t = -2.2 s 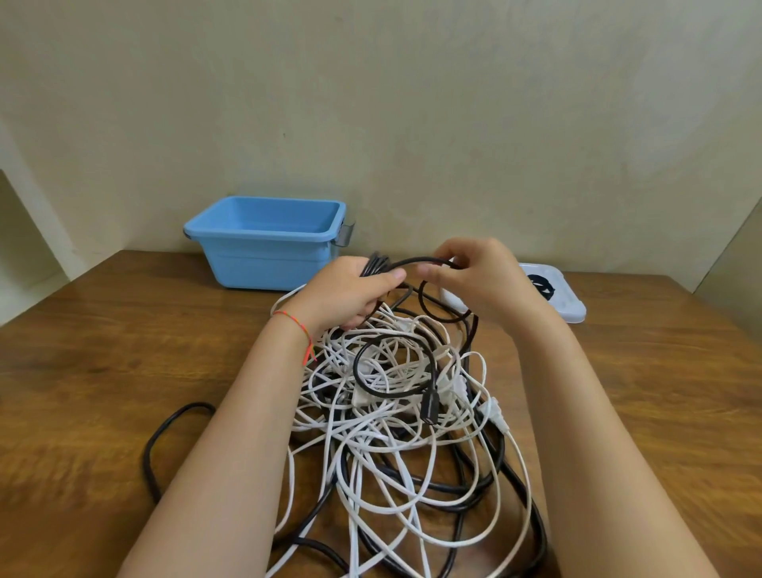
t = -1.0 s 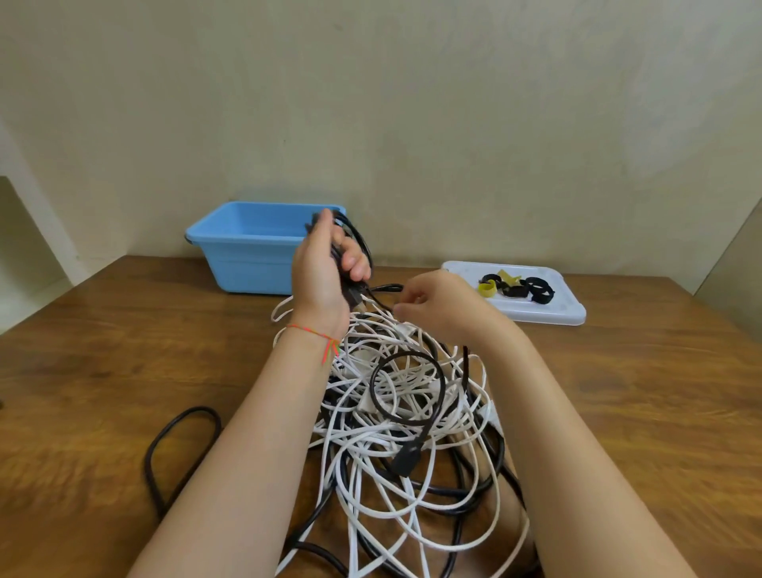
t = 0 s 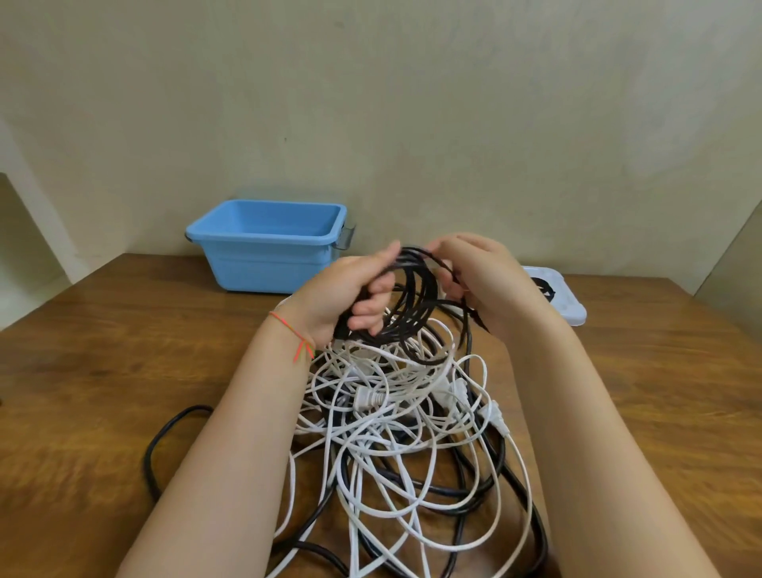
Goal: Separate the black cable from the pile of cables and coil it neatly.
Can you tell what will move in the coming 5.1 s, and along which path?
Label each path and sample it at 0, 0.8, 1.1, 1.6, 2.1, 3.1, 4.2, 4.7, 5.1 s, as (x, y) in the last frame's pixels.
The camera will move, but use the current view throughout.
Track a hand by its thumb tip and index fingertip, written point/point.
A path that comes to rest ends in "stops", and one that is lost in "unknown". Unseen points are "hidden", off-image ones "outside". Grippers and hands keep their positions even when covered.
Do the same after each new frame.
black cable: (395, 294) (341, 264) (356, 267) (374, 264) (356, 263) (358, 259) (347, 260) (354, 235) (378, 246)
left hand: (401, 240)/(375, 285) (295, 234)/(310, 259) (335, 219)/(340, 255) (359, 217)/(354, 257) (331, 214)/(337, 256) (327, 220)/(346, 253) (314, 211)/(337, 252) (351, 213)/(369, 246) (400, 236)/(395, 280)
right hand: (433, 258)/(424, 260) (423, 264)/(422, 265) (418, 254)/(405, 242) (429, 274)/(431, 265) (423, 281)/(431, 289) (431, 304)/(416, 314) (466, 278)/(465, 291) (400, 323)/(410, 335) (385, 337)/(387, 339)

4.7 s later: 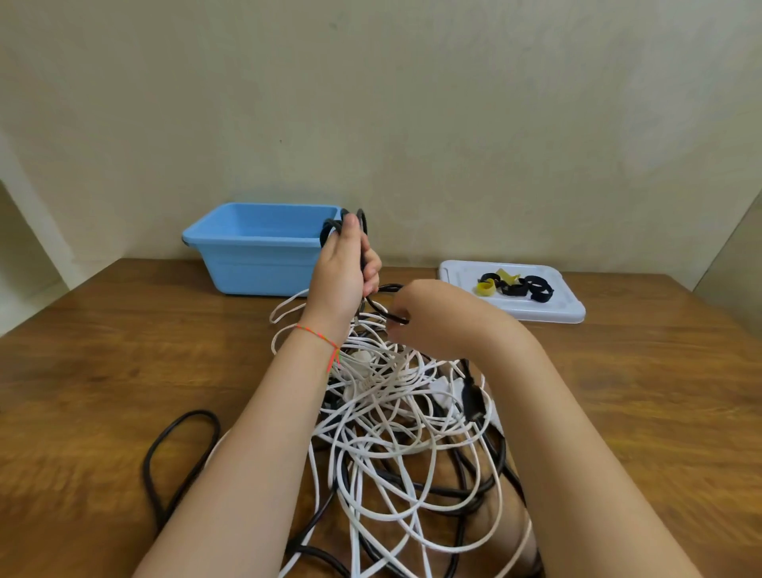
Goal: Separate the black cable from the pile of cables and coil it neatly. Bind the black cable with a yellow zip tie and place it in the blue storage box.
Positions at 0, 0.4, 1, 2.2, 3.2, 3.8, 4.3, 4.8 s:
black cable: (350, 236) (375, 247) (405, 295) (433, 292) (453, 320) (438, 236) (407, 319) (406, 309)
yellow cable tie: (485, 287) (485, 287) hidden hidden (480, 286) (496, 246) (437, 246) (424, 227)
left hand: (347, 214)/(366, 247) (397, 236)/(393, 281) (395, 227)/(387, 282) (427, 230)/(424, 267) (455, 275)/(455, 284) (411, 158)/(429, 187) (420, 237)/(429, 260) (415, 238)/(429, 259)
right hand: (398, 323)/(409, 336) (383, 338)/(385, 340) (415, 235)/(433, 245) (429, 256)/(450, 289) (491, 297)/(485, 289) (500, 226)/(502, 244) (440, 232)/(429, 247) (428, 231)/(421, 238)

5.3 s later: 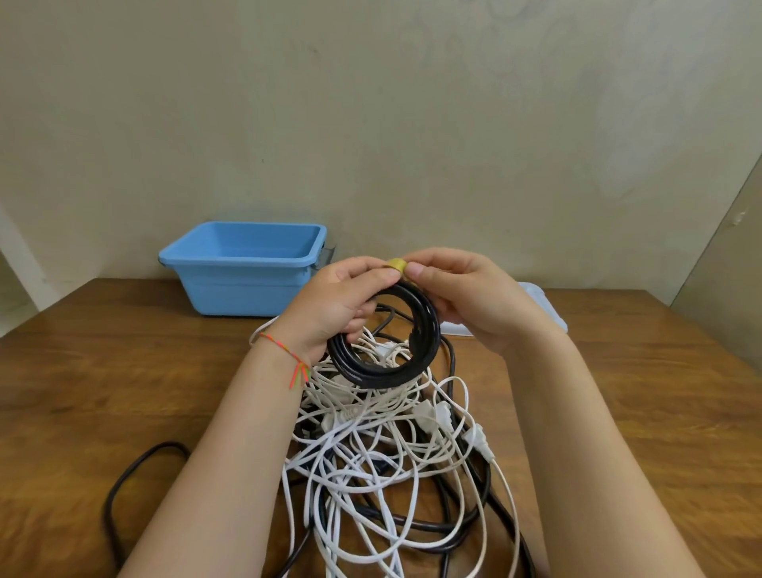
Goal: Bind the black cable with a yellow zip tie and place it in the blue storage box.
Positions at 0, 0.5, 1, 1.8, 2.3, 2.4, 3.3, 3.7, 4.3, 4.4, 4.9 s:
black cable: (385, 335) (368, 328) (389, 317) (373, 321) (379, 326) (380, 326) (376, 315) (378, 317) (375, 316) (381, 319) (388, 327)
yellow cable tie: (396, 266) (428, 261) (431, 262) (370, 298) (388, 264) (390, 263) (371, 273) (378, 268) (378, 267) (381, 258) (385, 263)
left hand: (391, 273)/(400, 277) (388, 279)/(384, 281) (372, 263)/(379, 274) (352, 263)/(349, 275) (372, 272)/(369, 285) (384, 269)/(381, 287) (361, 255)/(371, 257) (370, 258)/(379, 260) (365, 257)/(374, 257) (364, 256)/(375, 257) (379, 259)/(394, 271)
right hand: (409, 272)/(395, 275) (447, 259)/(455, 259) (444, 237)/(446, 243) (388, 291)/(382, 298) (414, 282)/(408, 268) (415, 283)/(413, 268) (393, 285)/(404, 270) (376, 286)/(404, 297) (388, 278)/(392, 277) (378, 276)/(380, 274) (394, 270)/(387, 278)

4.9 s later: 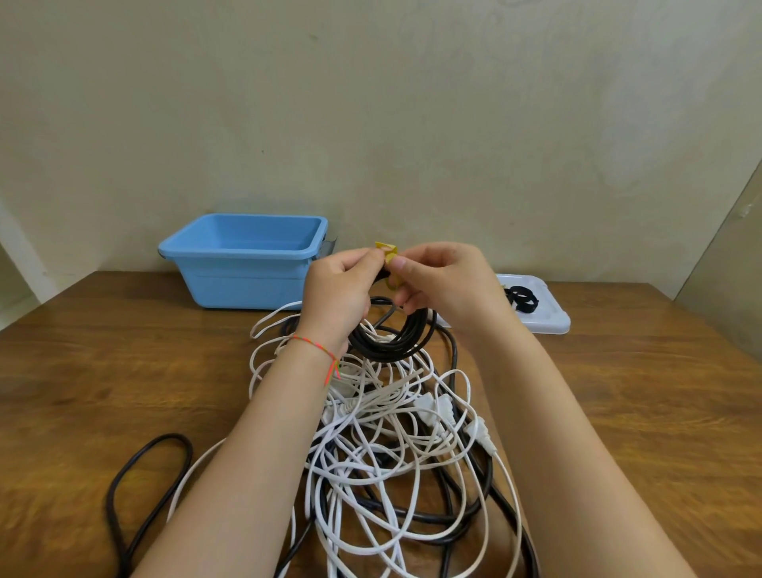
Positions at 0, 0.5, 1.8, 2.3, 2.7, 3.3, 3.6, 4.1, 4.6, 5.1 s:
black cable: (389, 319) (396, 323) (394, 328) (403, 328) (409, 339) (409, 320) (414, 318) (419, 332) (415, 325) (421, 326)
yellow cable tie: (387, 254) (403, 256) (412, 271) (411, 261) (426, 267) (420, 253) (419, 251) (439, 252) (428, 252) (435, 275)
left hand: (381, 250)/(395, 262) (396, 253)/(401, 247) (406, 265)/(407, 264) (393, 237)/(406, 266) (413, 271)/(422, 289) (414, 276)/(411, 264) (414, 273)/(397, 271) (442, 281)/(433, 273) (437, 277)/(421, 273) (444, 294)/(427, 291)
right hand: (395, 261)/(388, 269) (410, 259)/(404, 260) (413, 255)/(413, 255) (418, 235)/(421, 231) (439, 234)/(438, 234) (435, 228)/(433, 227) (428, 231)/(424, 228) (456, 217)/(454, 219) (445, 220)/(443, 216) (428, 260)/(427, 264)

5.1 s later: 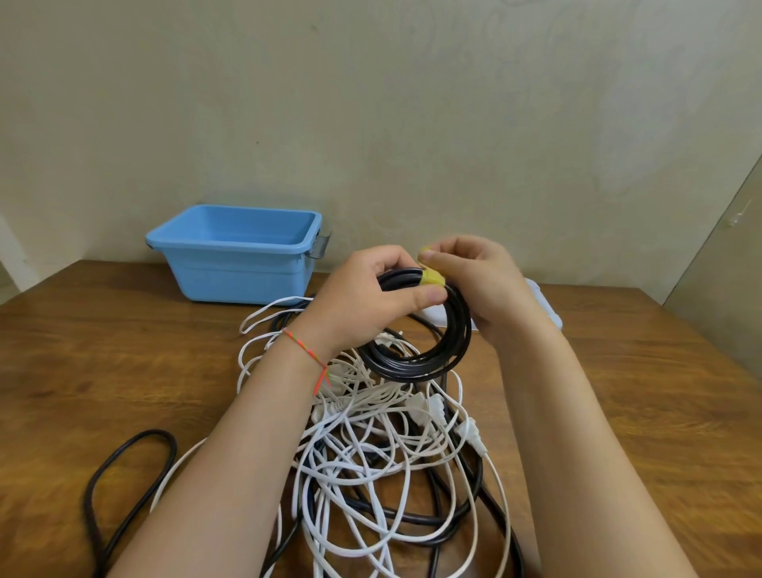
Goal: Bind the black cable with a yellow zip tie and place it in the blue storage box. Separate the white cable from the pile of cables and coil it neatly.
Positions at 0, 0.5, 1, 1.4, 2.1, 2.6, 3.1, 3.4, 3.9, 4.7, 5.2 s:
black cable: (416, 325) (410, 324) (385, 309) (382, 308) (377, 307) (393, 322) (397, 325) (392, 315) (338, 328) (284, 213) (247, 249)
yellow cable tie: (431, 274) (425, 274) (382, 262) (387, 261) (373, 261) (393, 273) (400, 276) (391, 267) (338, 276) (309, 201) hidden
blue storage box: (237, 254) (237, 254) (237, 254) (237, 254) (237, 254) (237, 254) (237, 254) (237, 254) (237, 254) (226, 251) (207, 254)
left hand: (440, 293)/(422, 290) (423, 286)/(428, 272) (382, 264)/(384, 267) (379, 261)/(380, 267) (372, 250)/(361, 263) (385, 267)/(383, 269) (391, 268)/(390, 270) (382, 262)/(378, 262) (331, 268)/(318, 271) (235, 245)/(240, 242) (240, 274)/(233, 268)
right hand: (424, 258)/(422, 262) (414, 284)/(398, 294) (422, 257)/(412, 245) (395, 271)/(394, 251) (386, 276)/(381, 272) (403, 267)/(399, 265) (402, 273)/(413, 263) (421, 252)/(413, 244) (340, 275)/(341, 267) (305, 209)/(314, 216) (269, 224)/(279, 222)

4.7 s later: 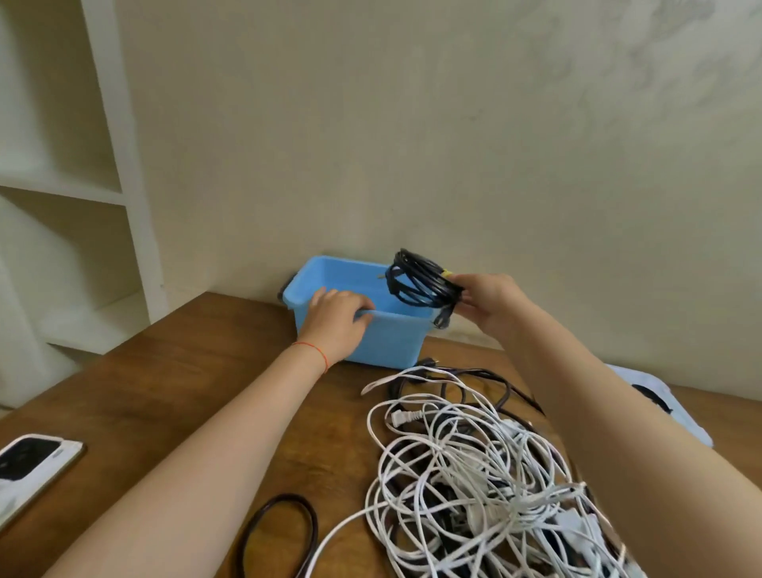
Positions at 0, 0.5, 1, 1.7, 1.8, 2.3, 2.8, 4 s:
black cable: (420, 282) (372, 309) hidden hidden hidden hidden hidden hidden
tangled pile of cables: (476, 483) (476, 483) (476, 483) (516, 577) outside outside outside (512, 559)
white cable: hidden hidden hidden hidden hidden (652, 576) (613, 573) outside
left hand: (370, 308)/(371, 303) (376, 339)/(372, 332) (365, 335)/(372, 330) (517, 474)/(495, 447) (535, 496)/(503, 469) outside/(536, 561) outside/(556, 527) (531, 507)/(514, 452)
right hand: (444, 281)/(447, 288) (399, 289)/(404, 287) (407, 291)/(403, 295) (515, 478)/(525, 469) (529, 492)/(537, 483) (666, 504)/(672, 510) (580, 537)/(593, 516) (721, 525)/(710, 494)

